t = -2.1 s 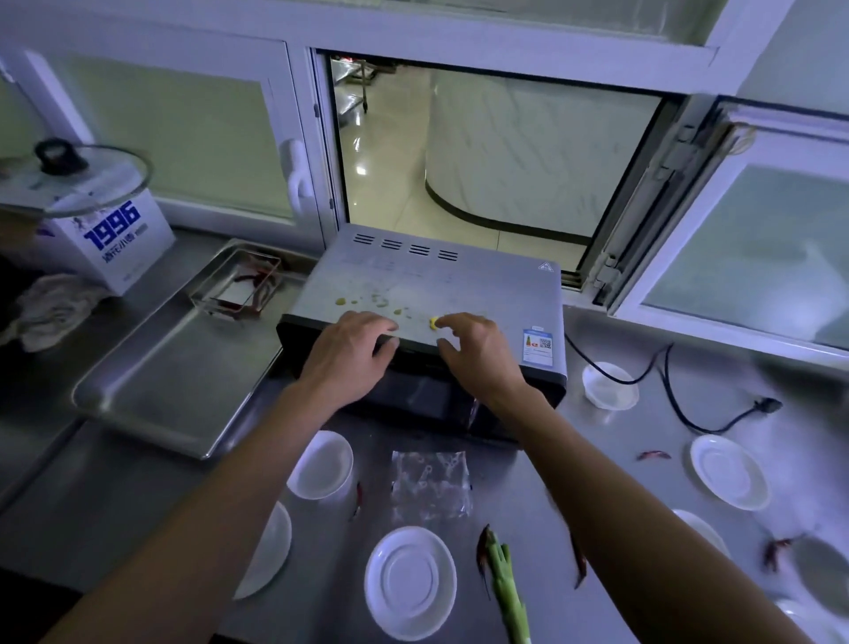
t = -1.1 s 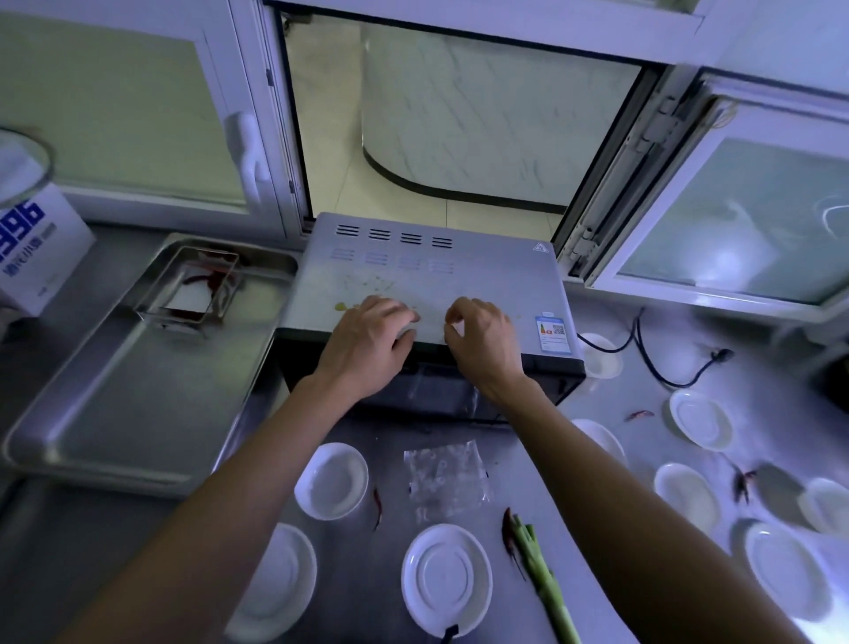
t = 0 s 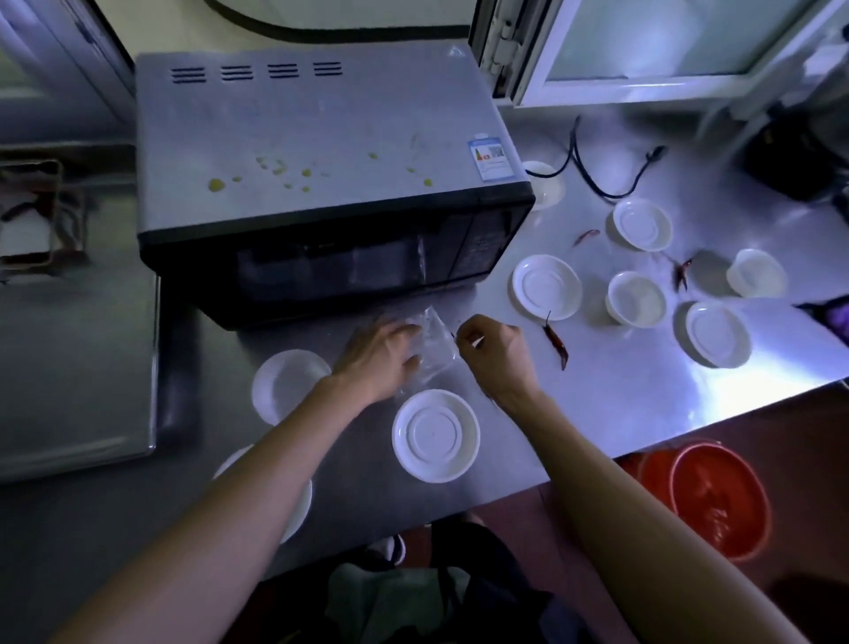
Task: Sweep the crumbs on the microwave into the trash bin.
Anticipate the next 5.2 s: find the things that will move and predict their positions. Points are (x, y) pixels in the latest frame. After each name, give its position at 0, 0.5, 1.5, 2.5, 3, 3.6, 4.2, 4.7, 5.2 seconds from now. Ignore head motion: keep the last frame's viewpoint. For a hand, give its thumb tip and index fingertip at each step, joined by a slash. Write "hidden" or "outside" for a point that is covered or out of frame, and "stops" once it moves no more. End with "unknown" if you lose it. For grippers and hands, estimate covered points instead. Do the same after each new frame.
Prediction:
clear plastic wrapper: (427, 348) (432, 345) (436, 337) (583, 387) (766, 467) outside outside (843, 514) (784, 519)
left hand: (418, 355)/(420, 327) (435, 380)/(430, 322) (431, 358)/(433, 315) (561, 401)/(591, 357) (751, 473)/(786, 447) outside outside (820, 508)/(835, 496) (765, 516)/(773, 499)
right hand: (469, 342)/(463, 343) (475, 361)/(467, 358) (501, 350)/(491, 350) (644, 437)/(643, 435) (828, 543)/(828, 540) outside outside outside (799, 552)/(802, 552)

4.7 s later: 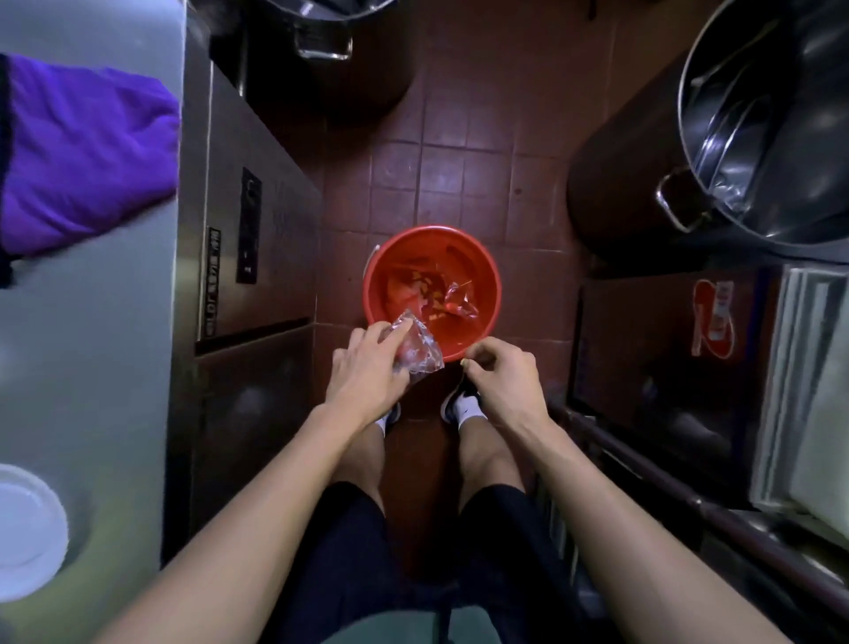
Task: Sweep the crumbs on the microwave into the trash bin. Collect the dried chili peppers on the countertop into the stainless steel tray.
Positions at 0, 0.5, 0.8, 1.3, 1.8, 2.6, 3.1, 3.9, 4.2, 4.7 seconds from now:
small yellow crumb: hidden (478, 323) (480, 309) (466, 304) (450, 306) (422, 293) hidden hidden hidden hidden
clear plastic wrapper: (417, 348) (450, 302) (456, 284) (446, 278) (429, 290) (413, 287) (413, 287) hidden hidden hidden
left hand: (403, 365)/(405, 314) (438, 318)/(432, 282) (451, 297)/(439, 265) (443, 293)/(431, 263) (435, 301)/(415, 285) (409, 312)/(412, 301) (407, 312)/(408, 297) (368, 327)/(349, 294) (267, 410)/(240, 370) outside
right hand: (470, 362)/(465, 362) (480, 323)/(480, 324) (483, 309)/(483, 310) (468, 304)/(468, 304) (452, 304)/(452, 306) (433, 301)/(431, 300) (434, 310)/(434, 307) (433, 316)/(422, 304) (343, 381)/(327, 361) outside

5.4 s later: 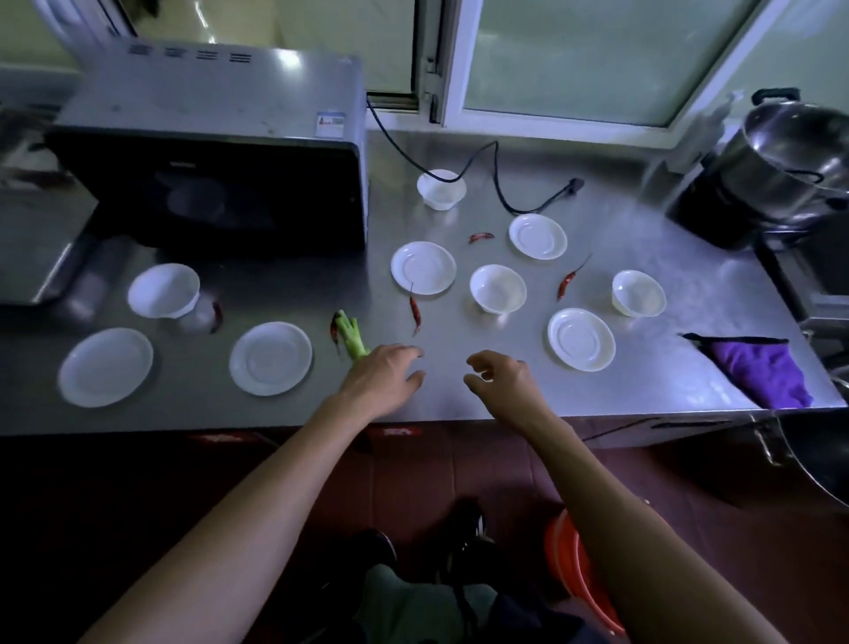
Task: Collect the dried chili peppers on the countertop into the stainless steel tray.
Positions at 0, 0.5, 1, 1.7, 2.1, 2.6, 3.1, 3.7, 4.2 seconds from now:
dried red chili pepper: (334, 331) (334, 331) (337, 333) (341, 337) (339, 341) (316, 339) (222, 377) outside outside
dried red chili pepper: (415, 311) (415, 311) (402, 308) (375, 308) (372, 315) (357, 313) (257, 339) outside outside
left hand: (423, 370)/(419, 348) (367, 328)/(365, 315) (350, 316)/(351, 309) (329, 324)/(326, 324) (330, 322)/(326, 328) (308, 322)/(306, 328) (197, 373)/(198, 371) outside outside
right hand: (469, 376)/(471, 360) (426, 329)/(427, 318) (408, 313)/(416, 319) (376, 309)/(380, 312) (377, 316)/(376, 314) (366, 313)/(358, 309) (263, 339)/(250, 338) outside outside

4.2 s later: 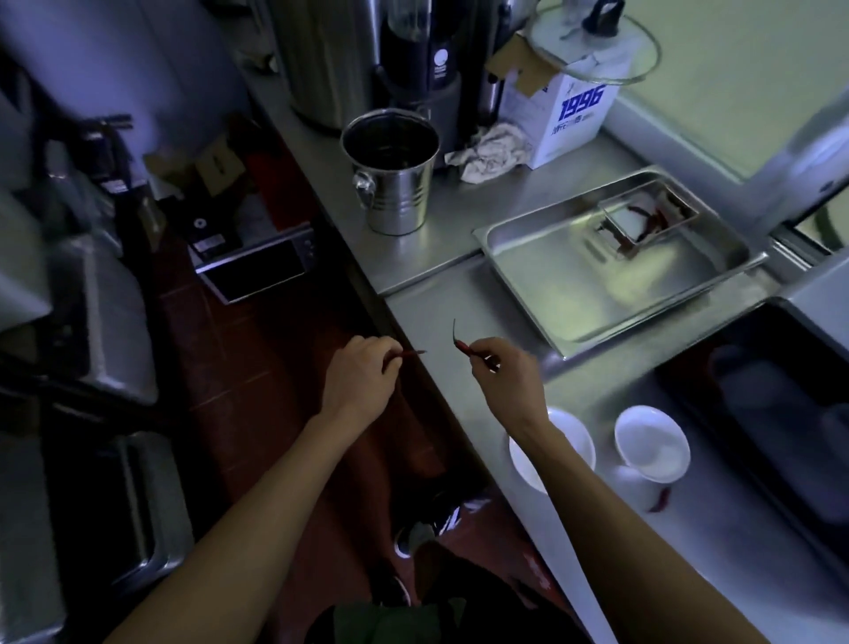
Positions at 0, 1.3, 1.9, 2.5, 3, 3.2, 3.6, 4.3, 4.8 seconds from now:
dried red chili pepper: (406, 353) (599, 228) (645, 193) (645, 205) hidden hidden hidden hidden hidden
dried red chili pepper: (470, 351) (631, 268) (655, 243) (655, 244) (633, 218) (633, 218) (633, 218) hidden hidden
left hand: (398, 357)/(400, 352) (588, 234)/(591, 235) (635, 202)/(642, 201) (633, 209)/(640, 210) (616, 198)/(623, 197) (612, 201)/(619, 199) (613, 200)/(620, 198) (618, 276)/(632, 275) (588, 374)/(609, 378)
right hand: (477, 360)/(470, 353) (638, 267)/(640, 261) (662, 238)/(663, 233) (660, 238)/(659, 233) (661, 204)/(660, 198) (649, 203)/(646, 201) (650, 211)/(654, 207) (629, 317)/(642, 313) (609, 444)/(630, 440)

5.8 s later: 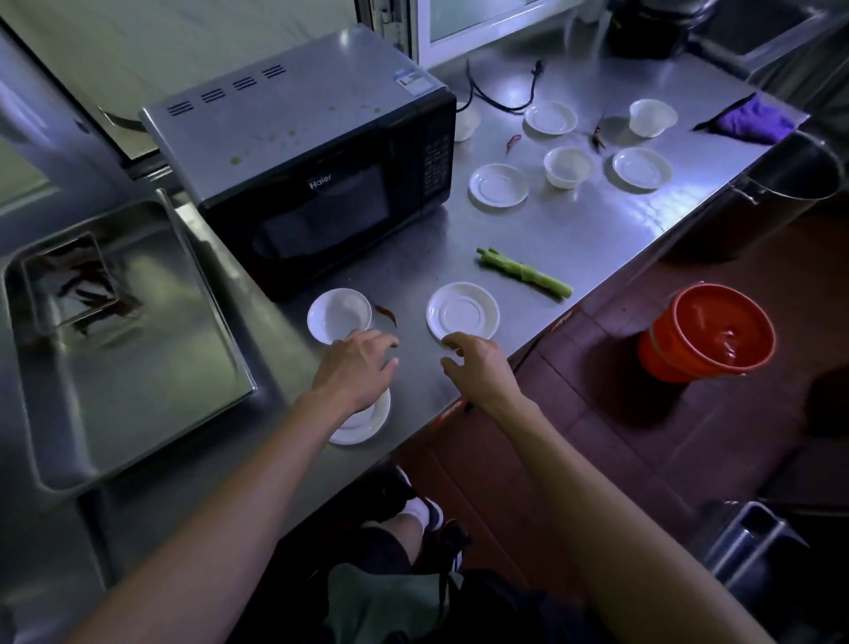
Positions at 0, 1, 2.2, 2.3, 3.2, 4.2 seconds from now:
dried dark red chili pepper: (386, 315) (378, 312) (685, 239) (714, 240) (727, 160) (647, 101)
left hand: (394, 354)/(394, 340) (339, 315)/(341, 302) (638, 235)/(636, 225) (667, 230)/(665, 220) (678, 161)/(675, 158) (616, 115)/(604, 120)
right hand: (447, 360)/(446, 340) (383, 308)/(387, 311) (686, 246)/(682, 239) (714, 245)/(709, 237) (731, 165)/(723, 162) (653, 102)/(642, 102)

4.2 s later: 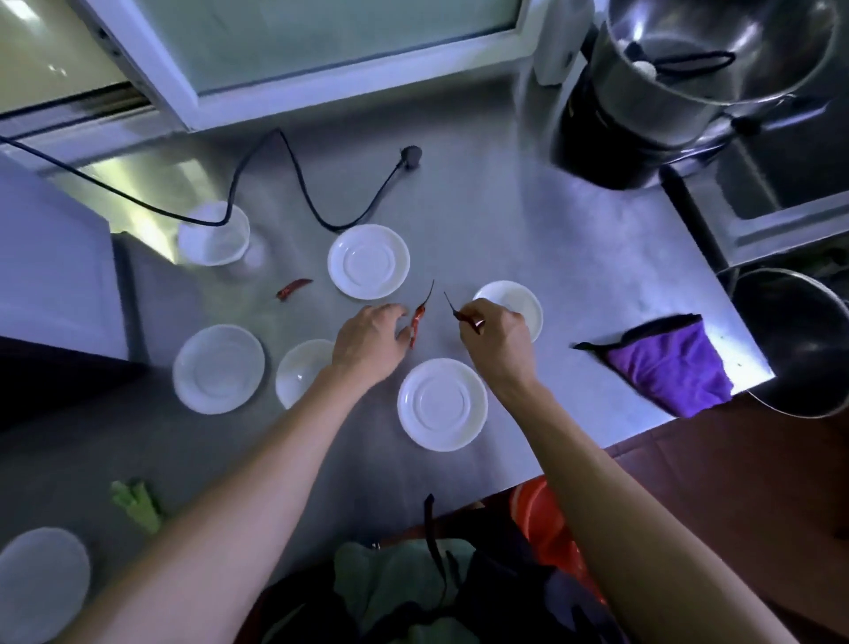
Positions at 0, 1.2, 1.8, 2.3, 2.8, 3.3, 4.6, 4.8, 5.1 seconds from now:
dried dark red chili pepper: (466, 319) (445, 309) (279, 433) outside outside outside outside outside outside
long-stemmed dried red chili pepper: (417, 320) (398, 330) (227, 464) outside outside outside outside outside outside
left hand: (410, 325)/(404, 316) (382, 335)/(386, 330) (210, 483)/(216, 472) outside outside outside outside outside outside
right hand: (471, 326)/(459, 317) (449, 315)/(440, 311) (283, 439)/(271, 437) outside outside outside outside outside outside

